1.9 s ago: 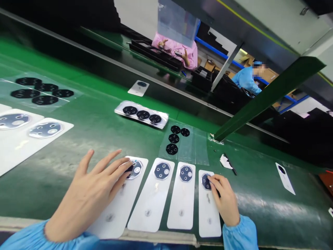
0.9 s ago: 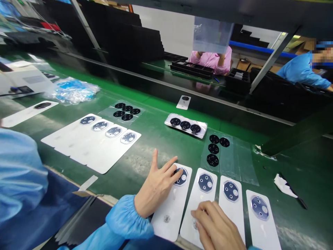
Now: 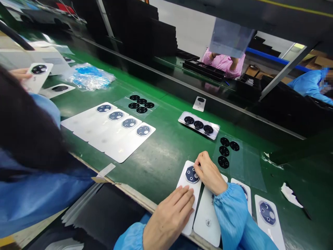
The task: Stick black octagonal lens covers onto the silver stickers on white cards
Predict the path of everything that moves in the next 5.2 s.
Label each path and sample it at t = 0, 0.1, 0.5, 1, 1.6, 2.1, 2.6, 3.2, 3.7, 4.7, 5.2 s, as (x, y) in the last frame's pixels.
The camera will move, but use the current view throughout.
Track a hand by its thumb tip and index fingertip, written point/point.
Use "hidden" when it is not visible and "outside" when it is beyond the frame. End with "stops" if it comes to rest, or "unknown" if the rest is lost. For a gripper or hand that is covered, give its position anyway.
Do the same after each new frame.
blue protective film: (193, 174) (193, 174) (191, 174) (246, 195) hidden hidden hidden hidden hidden hidden hidden
blue protective film: (218, 182) (218, 182) (218, 182) (218, 182) (218, 182) (217, 182) (217, 182) (277, 216) hidden hidden hidden
blue protective film: (242, 191) (242, 191) (242, 191) (242, 191) (242, 191) (242, 191) (242, 191) (242, 191) (242, 191) (241, 192) (259, 217)
left hand: (192, 206)/(197, 198) (193, 206)/(197, 197) (191, 205)/(198, 195) (191, 205)/(197, 196) (217, 217)/(219, 211) (216, 217)/(219, 210) (215, 216)/(221, 205) (214, 214)/(221, 207) (244, 229)/(246, 221) (243, 226)/(247, 218) (243, 225)/(248, 217)
right hand: (198, 164)/(196, 167) (198, 164)/(195, 168) (196, 174)/(192, 178) (243, 180)/(243, 187) (224, 176)/(221, 176) (221, 172)/(219, 176) (221, 178)/(219, 183) (272, 195)/(273, 204) (249, 185)/(246, 188) (244, 185)/(243, 189) (270, 219)/(272, 227)

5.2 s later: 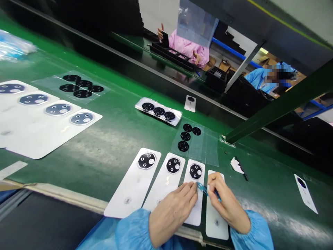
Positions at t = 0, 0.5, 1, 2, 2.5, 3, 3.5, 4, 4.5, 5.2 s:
white card with octagonal sticker: (215, 208) (215, 208) (215, 208) (215, 208) (215, 207) (218, 219) (178, 197) (173, 174) stops
blue protective film: (215, 181) (215, 181) (217, 181) (263, 227) hidden hidden hidden hidden hidden hidden
left hand: (191, 200)/(198, 192) (212, 212)/(218, 204) (213, 211)/(218, 203) (212, 210)/(220, 203) outside/(223, 227) outside/(227, 246) (170, 182)/(169, 155) (175, 159)/(175, 143) (176, 155)/(174, 142) (176, 155)/(175, 141)
right hand: (212, 188)/(212, 195) (221, 175)/(221, 175) (218, 173)/(218, 175) (278, 242)/(280, 248) unknown

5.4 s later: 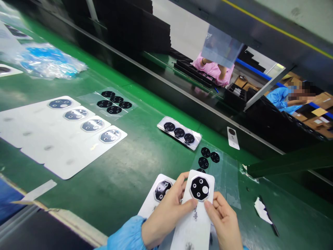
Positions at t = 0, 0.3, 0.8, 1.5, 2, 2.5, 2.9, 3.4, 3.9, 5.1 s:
white card with octagonal sticker: (195, 217) (196, 217) (205, 218) (196, 221) (197, 221) (197, 220) (198, 218) (198, 219) (197, 217) (196, 216)
left hand: (201, 200)/(198, 177) (201, 200)/(197, 178) (204, 206)/(203, 184) (202, 203)/(202, 179) (200, 204)/(201, 179) (202, 204)/(204, 186) (204, 200)/(203, 184) (204, 200)/(201, 183) (203, 202)/(202, 187) (202, 200)/(201, 186)
right hand: (204, 201)/(204, 204) (206, 199)/(203, 200) (209, 197)/(204, 190) (210, 207)/(210, 205) (210, 206)/(210, 203) (210, 203)/(208, 202) (247, 203)/(241, 194) (223, 170)/(222, 165) (214, 154)/(214, 151) (216, 161)/(215, 151)

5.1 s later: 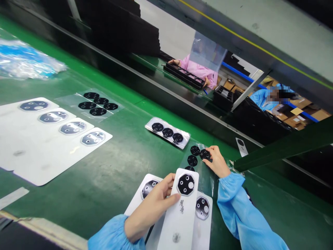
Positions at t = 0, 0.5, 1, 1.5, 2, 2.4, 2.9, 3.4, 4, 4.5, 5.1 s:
white card with octagonal sticker: (181, 209) (181, 208) (181, 209) (181, 208) (181, 201) (180, 201) (179, 202) (180, 202) (175, 203) (173, 222) (174, 216)
black octagonal lens cover: (205, 154) (206, 154) (208, 154) (208, 166) (197, 200) (191, 205) (190, 205) (189, 207) (191, 210) (207, 197) (205, 195)
left hand: (187, 194)/(187, 182) (186, 193)/(187, 182) (186, 194)/(187, 182) (184, 190)/(178, 164) (189, 189)/(187, 187) (189, 192)/(187, 190) (187, 192)/(187, 188) (186, 188)/(187, 188) (176, 195)/(181, 188) (175, 206)/(177, 171) (175, 204)/(184, 180)
right hand: (205, 159)/(204, 150) (205, 159)/(205, 150) (208, 160)/(208, 150) (210, 173)/(209, 159) (202, 206)/(196, 187) (196, 213)/(190, 196) (197, 214)/(190, 196) (195, 213)/(188, 195) (195, 218)/(193, 200) (209, 206)/(208, 187) (208, 203)/(207, 186)

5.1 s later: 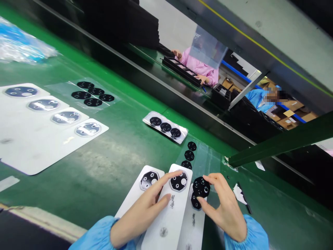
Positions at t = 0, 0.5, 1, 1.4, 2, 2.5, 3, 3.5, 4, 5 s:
black octagonal lens cover: (201, 187) (194, 195) (190, 196) (189, 195) (189, 195) (189, 196) (197, 182) (183, 182) (182, 180) (200, 182)
left hand: (172, 194)/(181, 173) (184, 202)/(187, 183) (185, 205)/(191, 182) (183, 203)/(189, 182) (182, 203)/(189, 182) (182, 202)/(190, 182) (177, 197)/(185, 185) (178, 195)/(172, 160) (178, 195)/(172, 159) (180, 195)/(177, 164)
right hand: (203, 195)/(203, 178) (195, 204)/(195, 185) (192, 206)/(191, 184) (191, 208)/(190, 186) (191, 208)/(190, 190) (189, 209)/(192, 182) (197, 191)/(199, 174) (184, 191)/(185, 174) (184, 189)/(185, 173) (200, 190)/(203, 174)

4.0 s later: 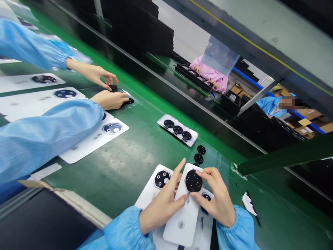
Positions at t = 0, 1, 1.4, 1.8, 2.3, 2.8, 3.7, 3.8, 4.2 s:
white card with octagonal sticker: (186, 205) (188, 206) (190, 209) (190, 209) (190, 208) (190, 207) (190, 208) stops
black octagonal lens cover: (194, 181) (211, 185) (202, 189) (201, 188) (200, 189) (214, 183) (216, 183) (212, 184) (200, 185)
left hand: (190, 194)/(184, 160) (191, 194)/(189, 165) (195, 196)/(191, 167) (195, 195)/(191, 167) (195, 192)/(190, 166) (195, 192)/(190, 166) (195, 193)/(190, 166) (195, 194)/(190, 166) (194, 198)/(192, 169)
right hand: (195, 190)/(197, 174) (210, 192)/(214, 177) (204, 198)/(206, 180) (202, 198)/(204, 180) (201, 198)/(203, 180) (214, 189)/(218, 175) (214, 190)/(218, 175) (211, 191)/(214, 176) (203, 194)/(204, 177)

